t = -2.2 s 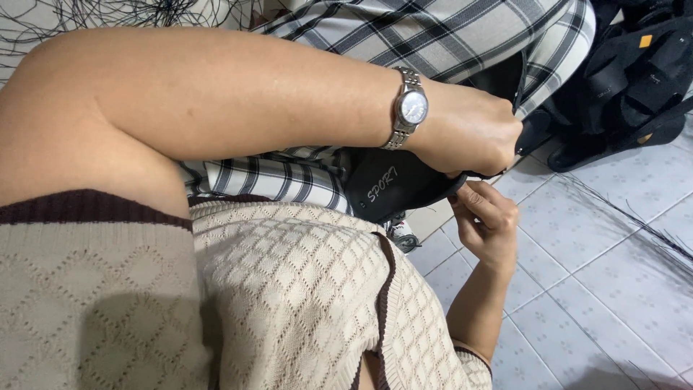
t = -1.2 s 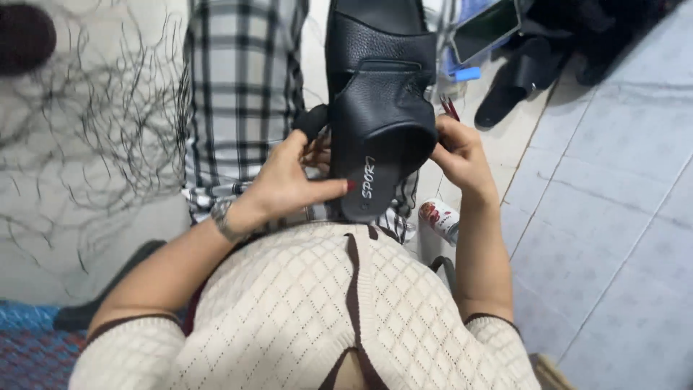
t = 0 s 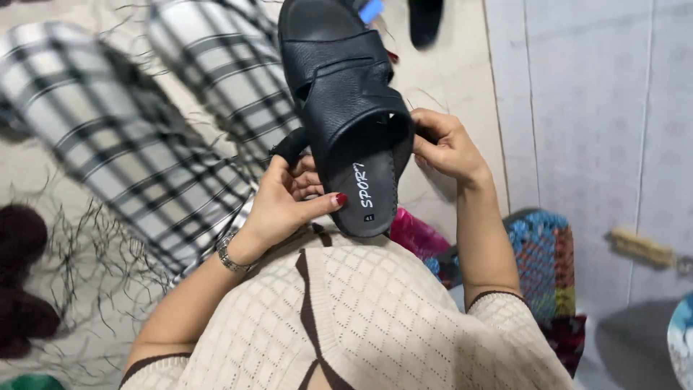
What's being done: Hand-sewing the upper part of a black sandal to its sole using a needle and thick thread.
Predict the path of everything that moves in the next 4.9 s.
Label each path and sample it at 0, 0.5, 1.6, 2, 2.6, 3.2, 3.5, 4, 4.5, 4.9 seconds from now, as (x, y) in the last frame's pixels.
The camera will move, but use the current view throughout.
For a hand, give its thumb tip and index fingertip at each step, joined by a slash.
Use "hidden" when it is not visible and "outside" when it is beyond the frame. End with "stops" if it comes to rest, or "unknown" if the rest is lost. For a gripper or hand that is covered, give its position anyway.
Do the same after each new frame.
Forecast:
black SPORT sandal: (344, 108) (346, 123) (234, 133) stops
wooden-handled sewing awl: (424, 132) (421, 139) (259, 163) (255, 165) (325, 157) (420, 85) (381, 104) (328, 131) (318, 130) (314, 126)
thick black sewing thread: hidden hidden hidden hidden (288, 173) (336, 101) (375, 89) (287, 156) (276, 175) (165, 221)
left hand: (335, 205)/(311, 166) (332, 204)/(314, 173) (223, 235)/(221, 222) (248, 193)/(234, 187) (200, 220)/(184, 207) (150, 235)/(141, 239) (111, 251)/(90, 251) (255, 264)/(260, 258) (252, 242)/(243, 269) (135, 258)/(134, 253)
right hand: (397, 136)/(399, 136) (401, 141)/(393, 135) (283, 167)/(265, 161) (273, 164)/(264, 166) (298, 176)/(292, 161) (389, 69)/(385, 67) (474, 6)/outside (290, 142)/(295, 141) (283, 147)/(293, 150) (279, 151)/(261, 132)

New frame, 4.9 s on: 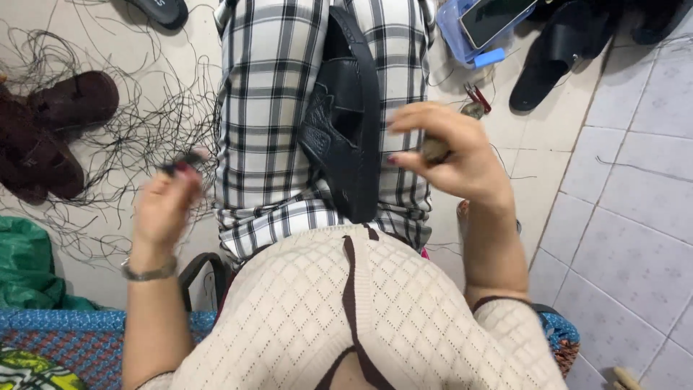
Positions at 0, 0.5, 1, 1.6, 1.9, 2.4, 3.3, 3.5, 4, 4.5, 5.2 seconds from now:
black SPORT sandal: (343, 114) (343, 114) (343, 114) (343, 114) (338, 118) (318, 152) (328, 127) stops
wooden-handled sewing awl: (435, 148) (383, 147) (417, 120) (387, 116) (371, 114) (302, 126) (516, 148) (506, 125) (483, 135) (449, 151) (378, 220)
thick black sewing thread: (260, 163) (261, 163) (277, 151) hidden hidden hidden hidden hidden hidden hidden hidden
left hand: (210, 179)/(209, 174) (216, 171)/(202, 142) (247, 177)/(240, 170) (303, 184)/(287, 184) (359, 209)/(325, 183) (338, 209)/(300, 118) outside (131, 132)/(115, 122) (187, 115)/(171, 116) (339, 189)/(332, 218) (359, 279)/(338, 276)
right hand: (390, 154)/(388, 131) (360, 161)/(358, 149) (374, 139)/(400, 122) (525, 136)/(553, 122) (352, 123)/(348, 51) (312, 128)/(296, 71) (481, 147)/(473, 132) (493, 126)/(498, 119) (474, 130)/(473, 123) (416, 147)/(416, 145) (351, 221)/(353, 221)

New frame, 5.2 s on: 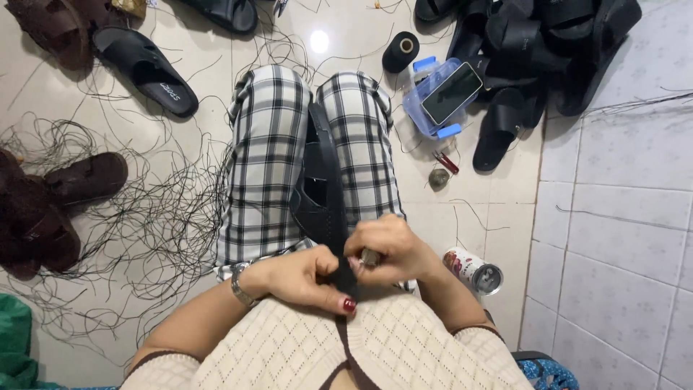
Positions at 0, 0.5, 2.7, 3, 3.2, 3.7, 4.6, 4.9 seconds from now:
black SPORT sandal: (322, 184) (322, 184) (322, 184) (322, 184) (322, 184) (322, 184) (326, 167) (323, 169)
wooden-handled sewing awl: (369, 258) (377, 233) (375, 187) (375, 189) (380, 192) (387, 188) (351, 162) (356, 166)
left hand: (356, 310)/(337, 310) (375, 279)/(367, 220) unknown
right hand: (346, 260)/(348, 260) (349, 221)/(348, 216) (347, 185)/(345, 180) (350, 188)/(347, 183) (356, 190)/(353, 187) (362, 192)/(362, 180) (328, 175)/(338, 123) (336, 176)/(342, 126)

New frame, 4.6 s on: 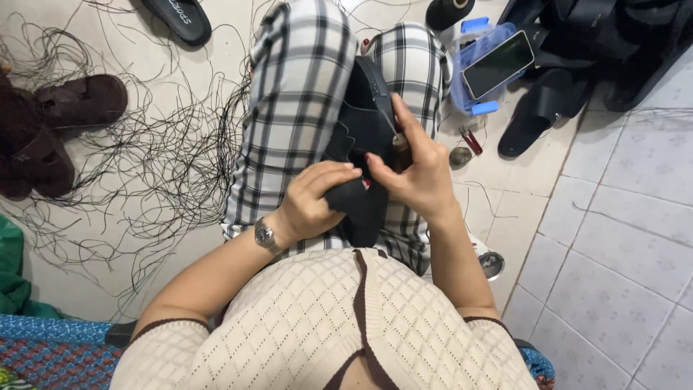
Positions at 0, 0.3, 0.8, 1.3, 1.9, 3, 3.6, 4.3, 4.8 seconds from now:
wooden-handled sewing awl: (400, 143) (403, 148) (403, 185) (414, 192) (425, 196) (413, 190) (407, 189) (394, 183) (390, 183)
left hand: (356, 192)/(350, 194) (363, 196)/(349, 201) (354, 208)/(355, 200) (351, 198)/(353, 199) (350, 196)/(359, 193) (353, 192)/(358, 197) (353, 191)/(360, 192) (352, 191)/(359, 192) (349, 199)/(352, 201)
right hand: (368, 153)/(395, 95) (377, 155)/(398, 98) (415, 201)/(400, 176) (420, 202)/(391, 183) (415, 210)/(395, 179) (422, 199)/(397, 182) (415, 194)/(395, 181) (401, 186)/(381, 175) (395, 190)/(383, 176)

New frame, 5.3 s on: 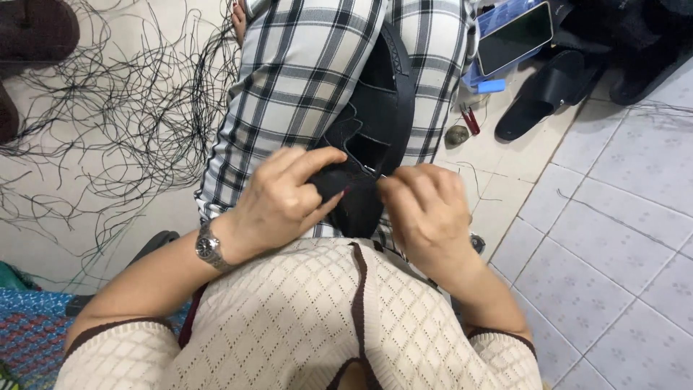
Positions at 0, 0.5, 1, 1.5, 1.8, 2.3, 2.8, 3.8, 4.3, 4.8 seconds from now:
black SPORT sandal: (374, 125) (384, 119) (385, 125) (385, 133) (393, 153) (390, 149) (381, 130) (372, 146) stops
wooden-handled sewing awl: (381, 179) (397, 193) (396, 198) (391, 203) (402, 211) (428, 236) (459, 225) (561, 243) (607, 252) (422, 212)
thick black sewing thread: (352, 130) (354, 131) (357, 135) (365, 178) (376, 194) (390, 222) (409, 210) (351, 197) (428, 209) (365, 192)
left hand: (341, 190)/(322, 195) (356, 197)/(349, 199) (351, 177)/(328, 185) (352, 178)/(330, 188) (357, 192)/(338, 197) (375, 213)/(365, 201) (370, 197)/(355, 196) (334, 223)/(328, 217) (252, 135)/(239, 143) (325, 228)/(288, 239)
right hand: (384, 186)/(383, 180) (394, 200)/(400, 190) (386, 201)/(396, 187) (383, 208)/(391, 190) (405, 234)/(406, 201) (394, 218)/(394, 211) (432, 241)/(434, 242) (419, 197)/(419, 190) (622, 220)/(653, 219) (387, 205)/(394, 209)

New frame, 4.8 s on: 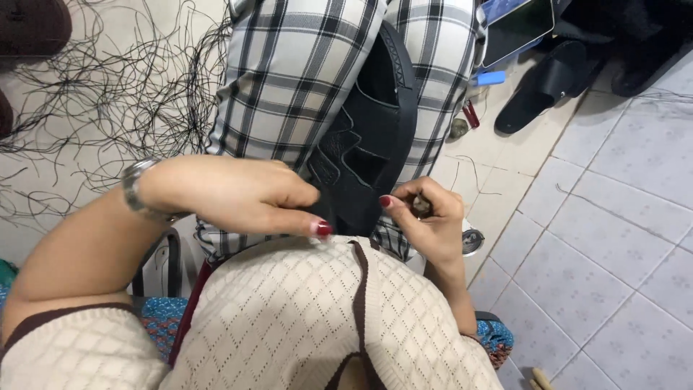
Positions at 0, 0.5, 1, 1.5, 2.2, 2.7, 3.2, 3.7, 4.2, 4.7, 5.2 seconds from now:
black SPORT sandal: (368, 130) (368, 130) (368, 130) (368, 130) (359, 172) (352, 174) (354, 173) (361, 170) (373, 131) (373, 131) (380, 127)
wooden-handled sewing awl: (421, 205) (425, 197) (358, 300) (414, 195) (436, 197) (417, 188) (415, 195) (401, 181) (427, 220) (430, 214) (393, 195)
thick black sewing thread: (363, 184) (380, 177) (381, 228) (368, 208) (350, 179) hidden hidden hidden (342, 150) (333, 155) (363, 174)
left hand: (322, 222)/(285, 233) (374, 111)/(392, 131) (330, 190)/(329, 196) unknown
right hand: (385, 197)/(393, 202) (392, 183)/(399, 197) (369, 295)/(351, 284) (420, 209)/(398, 184) (422, 208)/(402, 176) (426, 205)/(402, 173) (422, 212)/(404, 176) (404, 200)/(395, 175) (467, 241)/(458, 228) (450, 234)/(448, 227) (394, 200)/(399, 192)

